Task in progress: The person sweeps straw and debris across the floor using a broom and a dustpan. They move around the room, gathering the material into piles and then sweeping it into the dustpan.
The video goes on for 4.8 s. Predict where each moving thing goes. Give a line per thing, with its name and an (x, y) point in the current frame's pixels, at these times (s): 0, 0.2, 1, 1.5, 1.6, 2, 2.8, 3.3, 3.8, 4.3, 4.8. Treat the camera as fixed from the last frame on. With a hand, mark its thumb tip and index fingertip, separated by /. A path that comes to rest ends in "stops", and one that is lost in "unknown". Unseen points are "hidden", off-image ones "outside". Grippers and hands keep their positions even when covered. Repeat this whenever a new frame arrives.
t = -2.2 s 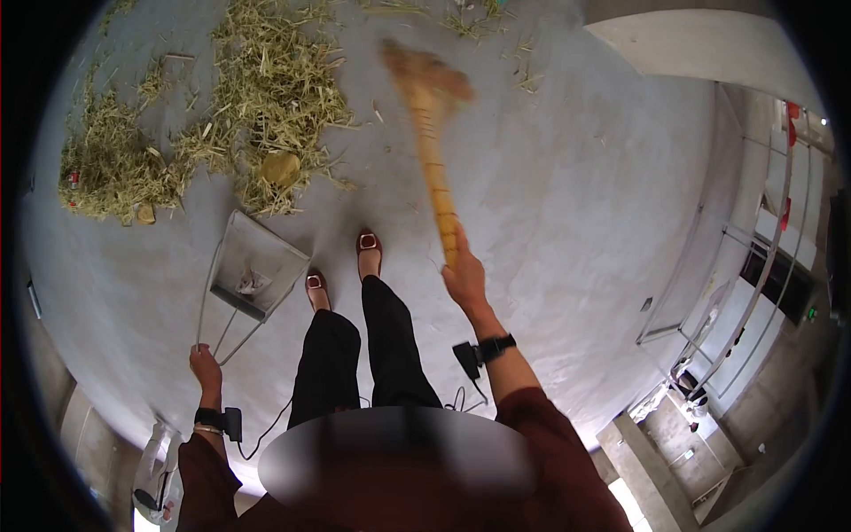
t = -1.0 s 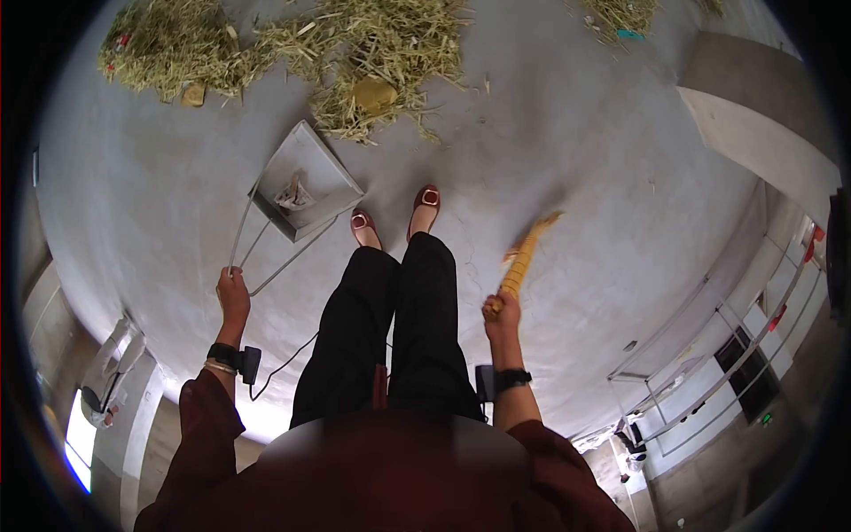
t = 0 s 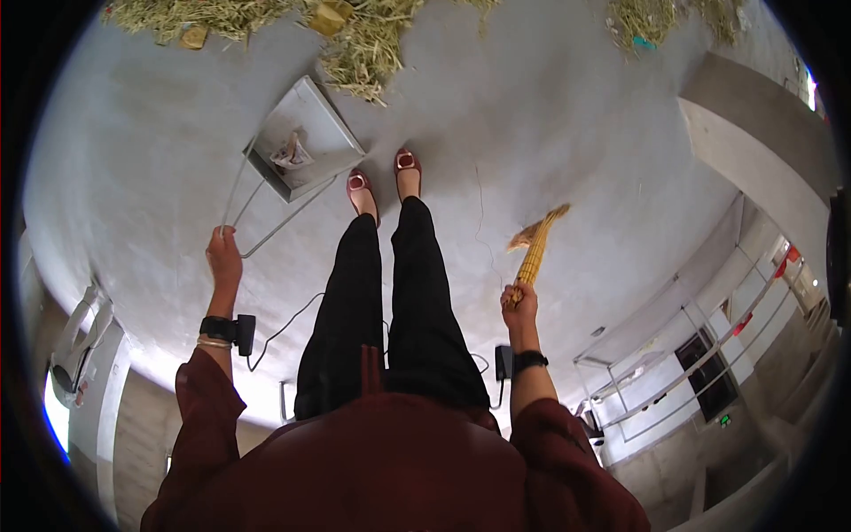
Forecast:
yellow straw broom: (535, 250) (528, 241) (539, 261) (557, 192) (581, 269) (608, 169) (667, 165) (699, 192) (709, 224) (712, 146) (695, 103)
long-handled metal dustpan: (303, 144) (314, 143) (347, 159) (391, 176) (420, 172) (492, 161) (598, 168) (625, 155) (627, 149) (651, 147) (601, 109)
left hand: (228, 228)/(232, 230) (227, 231)/(230, 234) (241, 239)/(246, 242) (273, 241)/(274, 244) (314, 244)/(312, 243) (403, 223)/(398, 225) (580, 197)/(570, 201) (613, 183)/(604, 186) (647, 180)/(638, 186) (663, 192)/(653, 192) (583, 196)/(577, 201)
right hand: (519, 282)/(518, 281) (524, 248)/(523, 253) (519, 263)/(520, 270) (508, 277)/(535, 255) (547, 286)/(559, 282) (565, 214)/(573, 202) (639, 177)/(642, 177) (672, 238)/(683, 228) (698, 227)/(699, 231) (704, 204)/(706, 185) (681, 118)/(681, 113)

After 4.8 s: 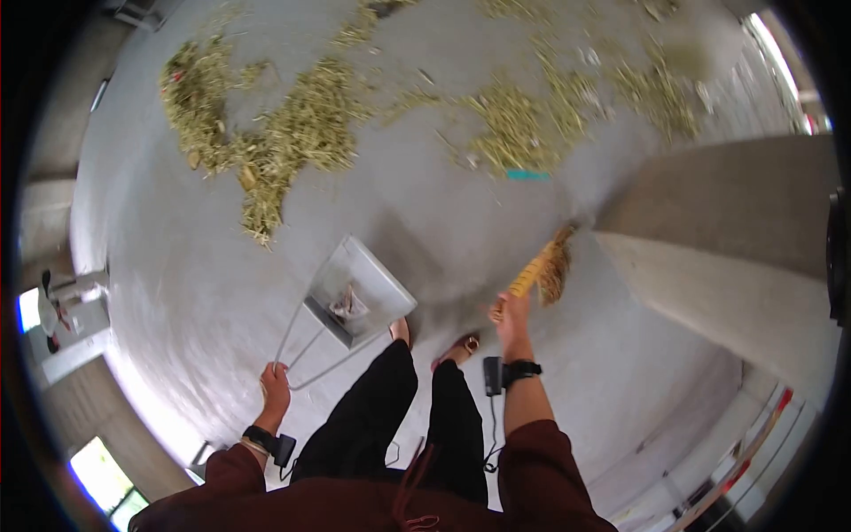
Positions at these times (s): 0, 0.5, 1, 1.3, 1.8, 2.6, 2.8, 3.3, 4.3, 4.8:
yellow straw broom: (537, 269) (349, 126) (186, 202) (170, 273) (200, 182) (175, 250) (188, 255) (194, 116) outside hidden
long-handled metal dustpan: (356, 295) (282, 313) (232, 331) (225, 331) (215, 324) (211, 318) (218, 320) (195, 306) (86, 280) (68, 259)
pile of loose straw: (306, 130) (306, 130) (306, 130) (306, 130) (273, 125) (193, 128) (193, 128) (180, 101) outside hidden
flat yellow scrap: (247, 176) (247, 176) (247, 176) (247, 176) (254, 147) (436, 39) stops
teal plastic piece: (527, 176) (401, 64) outside stops
left hand: (278, 366)/(283, 371) (247, 376)/(252, 376) (218, 407)/(226, 407) (218, 406)/(225, 404) (198, 392)/(206, 392) (193, 383)/(199, 383) (196, 381)/(202, 384) (172, 381)/(179, 382) (77, 404)/(87, 405) unknown
right hand: (500, 295)/(511, 288) (367, 215)/(371, 180) (214, 256)/(219, 228) (183, 285)/(189, 277) (210, 169)/(216, 168) (178, 253)/(188, 248) (195, 256)/(201, 253) (194, 125)/(205, 117) outside unknown

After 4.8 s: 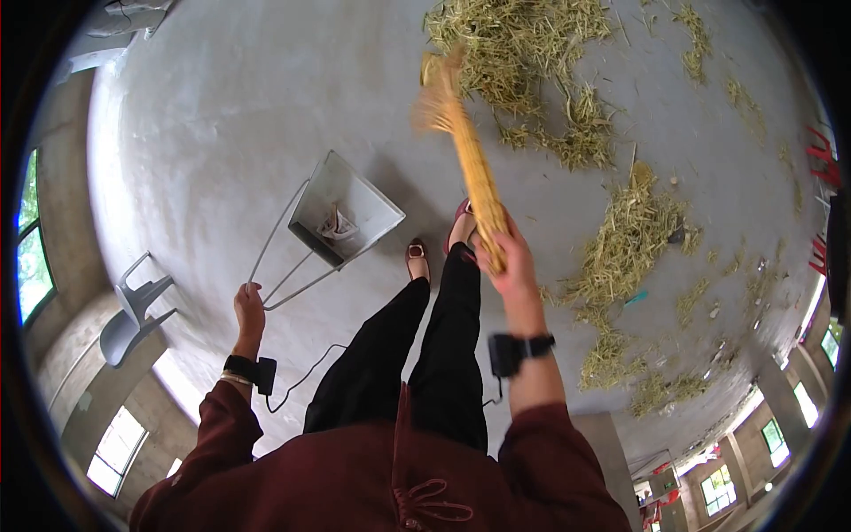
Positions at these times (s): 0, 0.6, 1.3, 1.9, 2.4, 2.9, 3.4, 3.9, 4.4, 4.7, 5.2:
yellow straw broom: (465, 146) (594, 139) (470, 22) (547, 48) (510, 3) outside outside outside outside outside outside
long-handled metal dustpan: (342, 213) (354, 159) (349, 76) (323, 73) (329, 58) (325, 54) outside outside outside outside (306, 9)
pile of loose straw: (628, 239) (651, 167) (650, 99) (630, 71) outside outside (624, 31) (638, 72) stops
left hand: (250, 286)/(258, 290) (225, 216)/(234, 224) (222, 121)/(229, 133) (219, 106)/(223, 119) (217, 110)/(223, 123) (217, 88)/(222, 100) outside/(251, 6) outside outside outside/(215, 5) (207, 11)/(206, 22)
right hand: (494, 233)/(496, 205) (630, 221)/(625, 213) (497, 85)/(492, 77) (589, 104)/(585, 107) (529, 49)/(519, 52) outside (643, 5)/(639, 11) outside outside/(579, 4) outside outside

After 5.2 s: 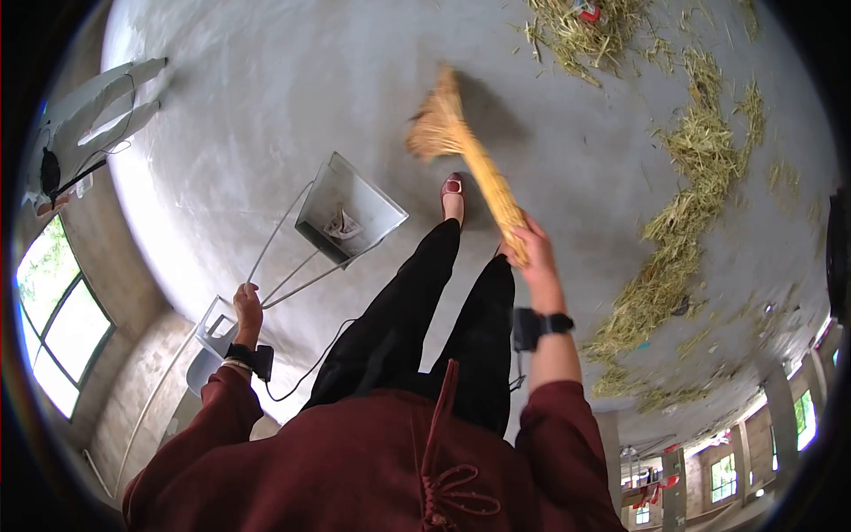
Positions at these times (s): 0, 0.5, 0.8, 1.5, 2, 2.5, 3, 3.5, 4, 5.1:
yellow straw broom: (472, 153) (577, 126) (415, 13) (737, 130) outside outside (700, 29) outside outside (667, 39)
long-handled metal dustpan: (347, 213) (334, 184) (340, 149) (393, 19) outside outside outside outside outside outside
pile of loose straw: (681, 219) (700, 180) (720, 123) (747, 105) (730, 6) outside (737, 19) hidden (733, 31) (709, 147)
small bottle with red cap: (586, 13) (586, 13) (586, 13) (586, 13) (586, 13) (629, 76) (658, 139) (658, 161) stops
left hand: (247, 285)/(255, 289) (246, 272)/(255, 277) (244, 246)/(253, 254) (243, 88)/(252, 102) (248, 11)/(252, 26) outside outside outside outside outside
right hand: (515, 231)/(511, 211) (602, 254)/(606, 225) (467, 61)/(463, 50) (754, 215)/(744, 210) outside (686, 41)/(683, 43) (730, 101)/(721, 101) outside (709, 3)/(703, 3) (714, 115)/(707, 113)

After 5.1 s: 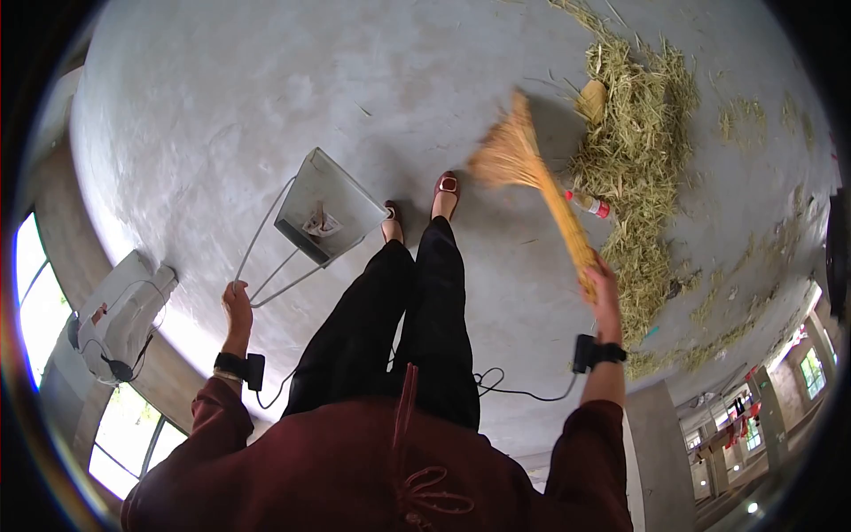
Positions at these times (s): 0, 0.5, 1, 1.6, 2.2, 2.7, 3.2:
yellow straw broom: (544, 184) (475, 191) (540, 142) (384, 117) (699, 121) outside outside
long-handled metal dustpan: (326, 210) (321, 202) (326, 199) (326, 197) (342, 132) (359, 16) outside
pile of loose straw: (638, 153) (638, 153) (638, 153) (638, 153) (655, 181) (664, 150) (664, 150)
left hand: (238, 283)/(244, 285) (229, 313)/(236, 314) (225, 270)/(233, 272) (238, 294)/(246, 295) (214, 232)/(225, 238) (234, 77)/(241, 89) outside
right hand: (590, 268)/(590, 251) (520, 301)/(521, 271) (568, 222)/(567, 206) (422, 178)/(421, 158) (703, 213)/(696, 206) (557, 19)/(548, 16) outside

